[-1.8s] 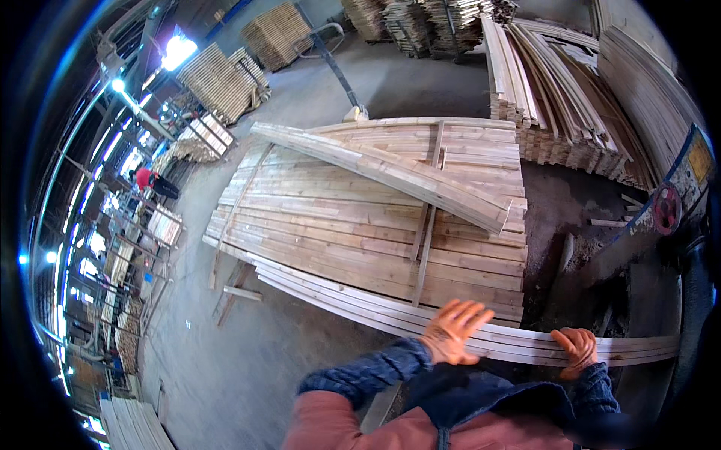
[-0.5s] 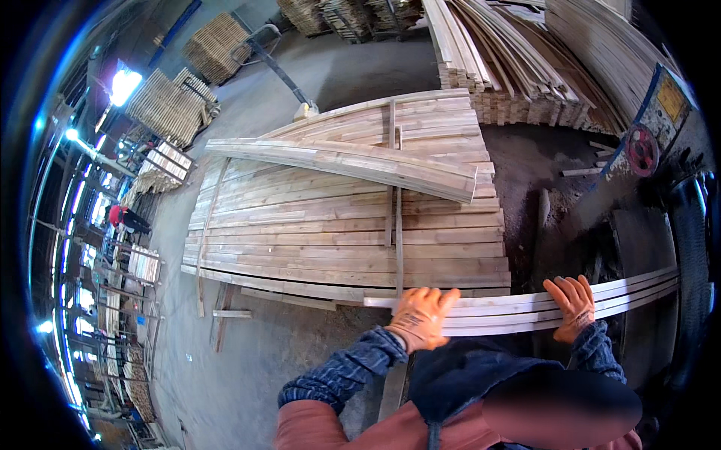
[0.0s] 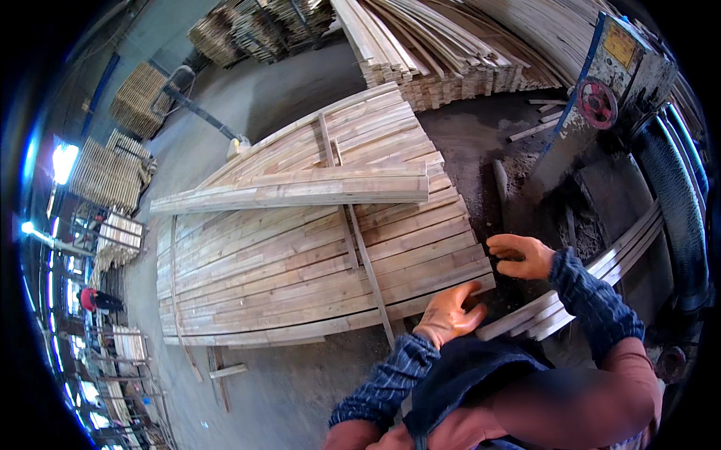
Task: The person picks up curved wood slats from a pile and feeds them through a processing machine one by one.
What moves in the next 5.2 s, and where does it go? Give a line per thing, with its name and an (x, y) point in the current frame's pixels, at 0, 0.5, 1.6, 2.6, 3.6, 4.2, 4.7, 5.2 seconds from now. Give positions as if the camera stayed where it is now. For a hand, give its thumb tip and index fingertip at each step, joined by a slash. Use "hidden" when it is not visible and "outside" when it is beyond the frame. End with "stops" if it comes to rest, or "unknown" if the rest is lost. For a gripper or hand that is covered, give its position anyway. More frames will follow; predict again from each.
bundle of pale wood slats: hidden (308, 203) (302, 234) (271, 264) (475, 301) (518, 281) (506, 299) (447, 313)
left hand: (483, 312)/(477, 288) (398, 349)/(392, 342) (345, 232)/(344, 239) (443, 335)/(448, 322) (339, 309)/(342, 281) (430, 312)/(429, 282) (467, 331)/(463, 287) (441, 333)/(435, 297)
right hand: (502, 268)/(492, 242) (447, 207)/(443, 210) (417, 240)/(420, 239) (368, 306)/(359, 281) (544, 314)/(531, 278) (564, 282)/(556, 247) (576, 285)/(557, 253) (587, 270)/(576, 242)

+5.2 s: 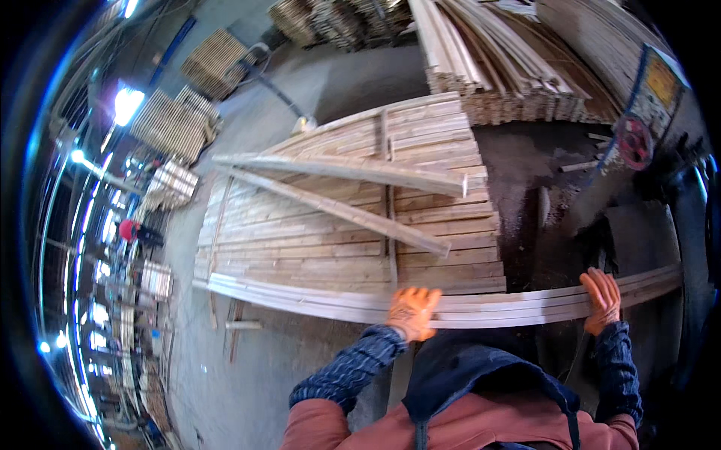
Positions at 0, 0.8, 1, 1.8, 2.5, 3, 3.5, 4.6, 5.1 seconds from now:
bundle of pale wood slats: (442, 310) (448, 306) (468, 306) (508, 305) (565, 287) hidden hidden hidden hidden
bundle of pale wood slats: (332, 208) (332, 208) (332, 208) (332, 208) (344, 206) (344, 227) (341, 229) (344, 228) (347, 234)
left hand: (432, 329)/(436, 294) (414, 327)/(412, 286) (449, 328)/(449, 285) (435, 332)/(431, 289) (410, 288)/(409, 279) (358, 232)/(367, 238) (379, 247)/(370, 250) (356, 241)/(351, 251) (351, 237)/(364, 241)
right hand: (590, 312)/(584, 278) (568, 314)/(557, 273) (529, 320)/(511, 282) (541, 265)/(534, 241) (441, 262)/(453, 250) (440, 277)/(450, 268) (463, 191)/(461, 168) (454, 295)/(452, 267) (446, 293)/(449, 270)

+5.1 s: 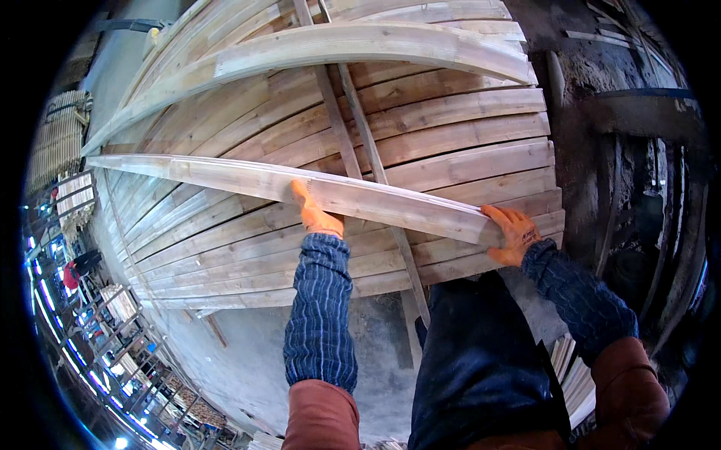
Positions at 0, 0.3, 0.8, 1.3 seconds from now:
bundle of pale wood slats: (282, 184) (261, 211) (185, 291) (400, 331)
left hand: (290, 185)/(312, 175) (316, 221)/(336, 210) (479, 375)/(481, 351) (302, 279)/(315, 218)
right hand: (492, 251)/(486, 208) (442, 260)/(434, 219) (478, 352)/(460, 284) (591, 364)/(603, 309)

